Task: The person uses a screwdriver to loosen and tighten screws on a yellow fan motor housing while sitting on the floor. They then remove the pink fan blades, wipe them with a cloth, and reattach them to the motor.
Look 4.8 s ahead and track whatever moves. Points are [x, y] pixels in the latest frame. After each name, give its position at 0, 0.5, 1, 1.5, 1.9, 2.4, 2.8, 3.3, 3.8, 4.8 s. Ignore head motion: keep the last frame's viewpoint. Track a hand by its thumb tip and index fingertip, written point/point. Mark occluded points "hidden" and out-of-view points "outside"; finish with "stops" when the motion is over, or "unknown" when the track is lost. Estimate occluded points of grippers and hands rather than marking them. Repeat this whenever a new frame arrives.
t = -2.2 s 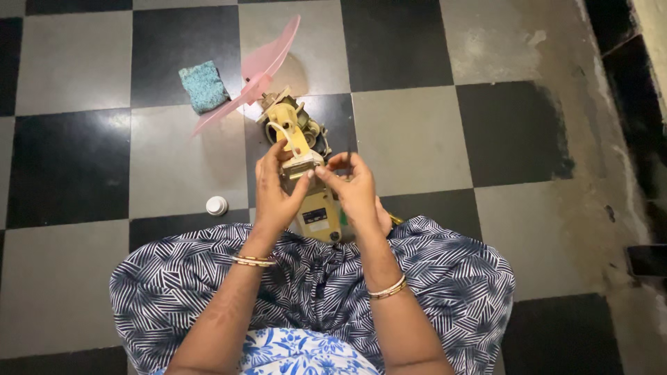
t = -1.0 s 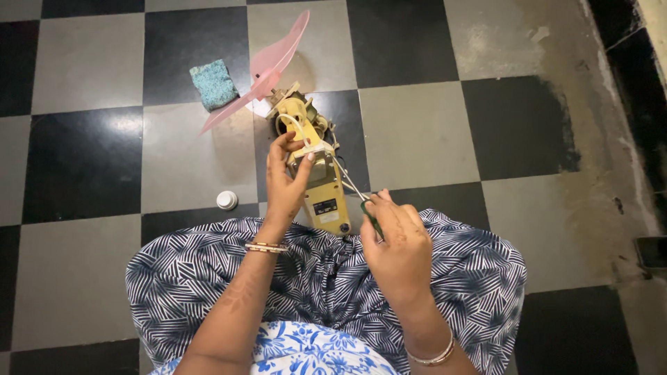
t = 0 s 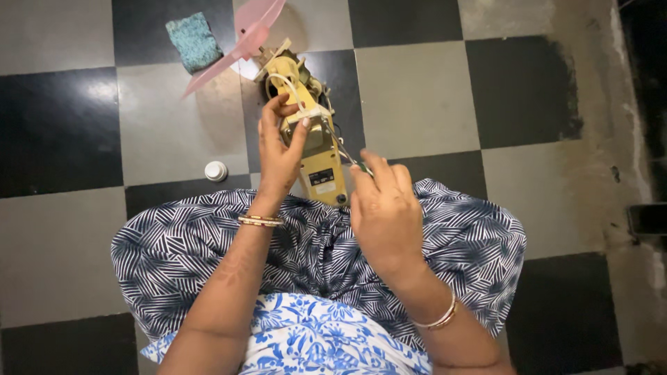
green-handled screwdriver: [356, 165] [339, 157] [329, 151] [344, 159] [338, 163] [345, 156] [344, 159] [342, 157] [338, 146] [335, 160]
left hand: [305, 122]/[285, 97] [307, 122]/[285, 97] [305, 124]/[284, 97] [304, 124]/[284, 97] [305, 125]/[289, 98] [304, 127]/[289, 102] [301, 122]/[288, 103] [297, 119]/[291, 107] [288, 116]/[290, 105] [281, 118]/[291, 108]
right hand: [357, 193]/[356, 169] [342, 186]/[344, 180] [329, 190]/[341, 159] [336, 173]/[364, 159] [330, 179]/[358, 185] [363, 186]/[362, 180] [358, 190]/[360, 187] [357, 182]/[360, 180] [359, 180]/[357, 173] [348, 190]/[348, 170]

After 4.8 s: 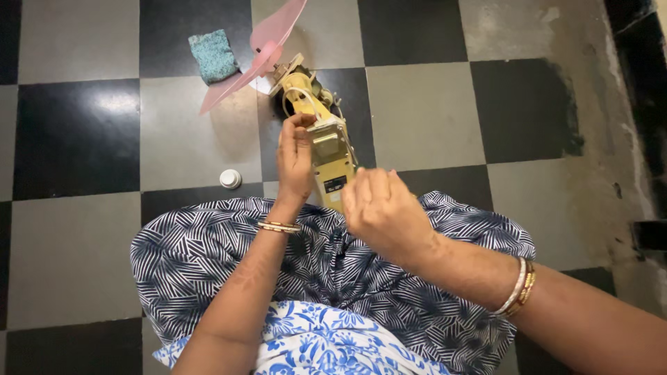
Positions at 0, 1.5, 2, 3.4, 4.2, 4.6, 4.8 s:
green-handled screwdriver: [356, 167] [385, 151] [364, 154] [359, 148] [361, 142] [351, 189] [384, 209]
left hand: [302, 126]/[310, 117] [299, 130]/[309, 123] [302, 128]/[311, 121] [305, 137]/[305, 120] [308, 143]/[307, 126] [318, 147]/[313, 129] [283, 142]/[306, 123]
right hand: [368, 196]/[369, 177] [377, 157]/[397, 146] [381, 170]/[379, 156] [378, 173]/[376, 151] [373, 144]/[386, 163] [360, 174]/[337, 187] [389, 194]/[380, 183]

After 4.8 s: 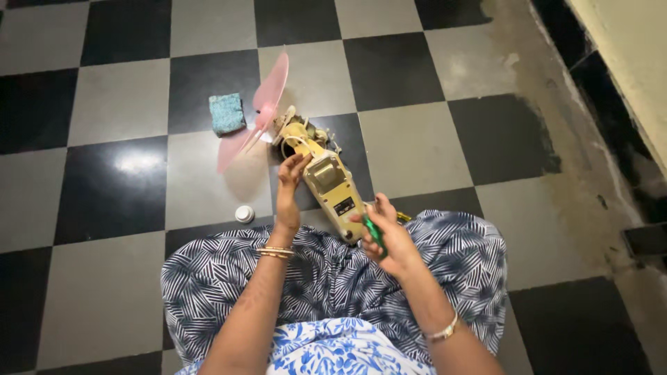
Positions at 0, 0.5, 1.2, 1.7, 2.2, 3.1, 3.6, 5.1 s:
yellow fan with pink blades: [318, 158] [307, 153] [307, 157] [306, 158] [304, 158] [308, 159] [303, 157] [294, 164]
green-handled screwdriver: [370, 226] [369, 222] [365, 220] [366, 219] [368, 215] [382, 193] [342, 161] [329, 170]
left hand: [280, 174]/[299, 157] [312, 175]/[289, 175] [320, 181]/[313, 170] [328, 185]/[312, 168] [327, 184]/[312, 171] [299, 189]/[304, 167] [283, 166]/[307, 163] [311, 174]/[267, 170]
right hand: [372, 212]/[365, 204] [361, 228]/[359, 220] [363, 227]/[368, 210] [370, 229]/[372, 214] [373, 227]/[374, 210] [375, 196]/[379, 181] [323, 159]/[317, 162] [314, 177]/[313, 166]

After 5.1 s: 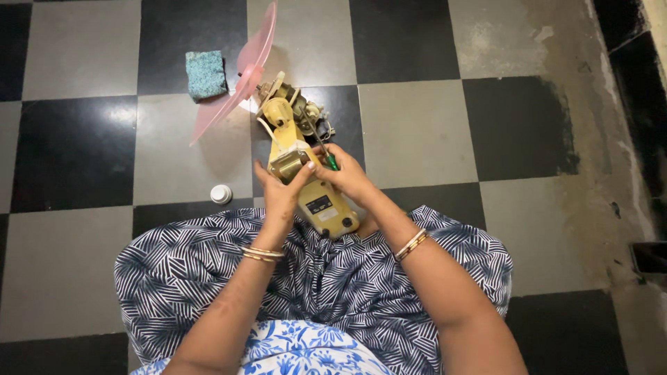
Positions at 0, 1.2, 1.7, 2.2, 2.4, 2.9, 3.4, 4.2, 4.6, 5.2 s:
yellow fan with pink blades: [292, 151] [294, 151] [296, 150] [295, 152] [295, 150] [300, 150] [308, 149] [307, 146] [303, 147] [311, 147]
green-handled screwdriver: [331, 160] [354, 226] [358, 219] [357, 221] [355, 220] [343, 192] [350, 193] [360, 200] [372, 206] [374, 209]
left hand: [309, 166]/[261, 156] [313, 165]/[283, 137] [315, 165]/[283, 132] [316, 166]/[283, 131] [316, 166]/[283, 130] [317, 166]/[297, 139] [326, 167]/[299, 138] [326, 172]/[299, 139] [319, 175]/[285, 137] [305, 158]/[263, 121]
right hand: [313, 168]/[313, 154] [358, 241]/[358, 224] [361, 237]/[362, 223] [358, 238]/[359, 222] [358, 248]/[354, 224] [365, 222]/[360, 194] [371, 214]/[369, 204] [368, 221]/[378, 199] [369, 217]/[377, 202] [389, 201]/[388, 191]

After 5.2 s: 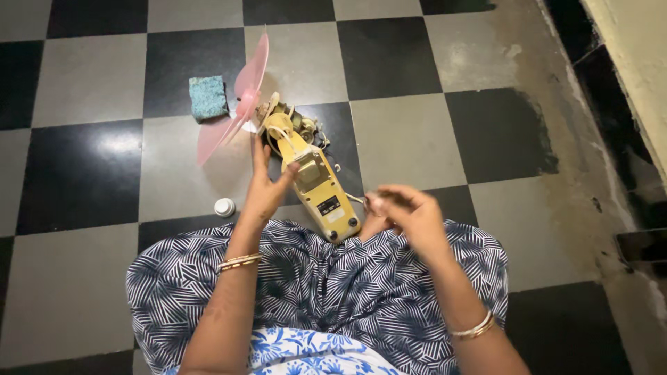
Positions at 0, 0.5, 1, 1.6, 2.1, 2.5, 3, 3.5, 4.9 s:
green-handled screwdriver: [365, 210] [367, 212] [360, 210] [339, 195] [340, 198] [345, 204] [355, 204] [344, 199] [362, 234]
left hand: [298, 166]/[256, 134] [312, 177]/[270, 140] [300, 164]/[281, 159] [313, 173]/[316, 164] [316, 176]/[318, 165] [316, 177]/[318, 166] [313, 175]/[313, 166] [313, 176]/[314, 165] [290, 173]/[303, 163]
right hand: [379, 201]/[378, 192] [364, 215]/[367, 203] [365, 221]/[361, 195] [361, 228]/[348, 206] [357, 231]/[352, 210] [353, 219]/[355, 210] [352, 210]/[359, 200] [368, 210]/[367, 194] [362, 223]/[353, 225]

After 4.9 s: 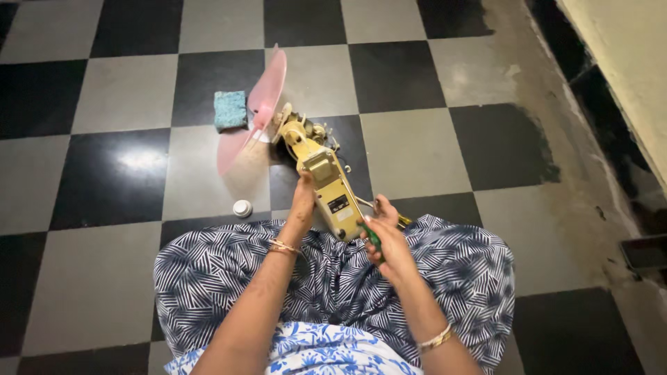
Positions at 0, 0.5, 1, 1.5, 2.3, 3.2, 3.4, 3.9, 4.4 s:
green-handled screwdriver: [368, 231] [365, 229] [359, 191] [371, 175] [347, 163] [343, 157] [340, 154] [337, 153] [345, 165]
left hand: [304, 173]/[315, 167] [294, 170]/[316, 169] [293, 172]/[315, 171] [293, 173]/[316, 172] [289, 175]/[310, 168] stops
right hand: [368, 220]/[360, 223] [363, 237]/[365, 224] [370, 210]/[365, 185] [376, 189]/[375, 170] [345, 143]/[361, 154] [341, 137]/[355, 141] [332, 130]/[349, 136] [328, 128]/[343, 127] [345, 145]/[360, 150]

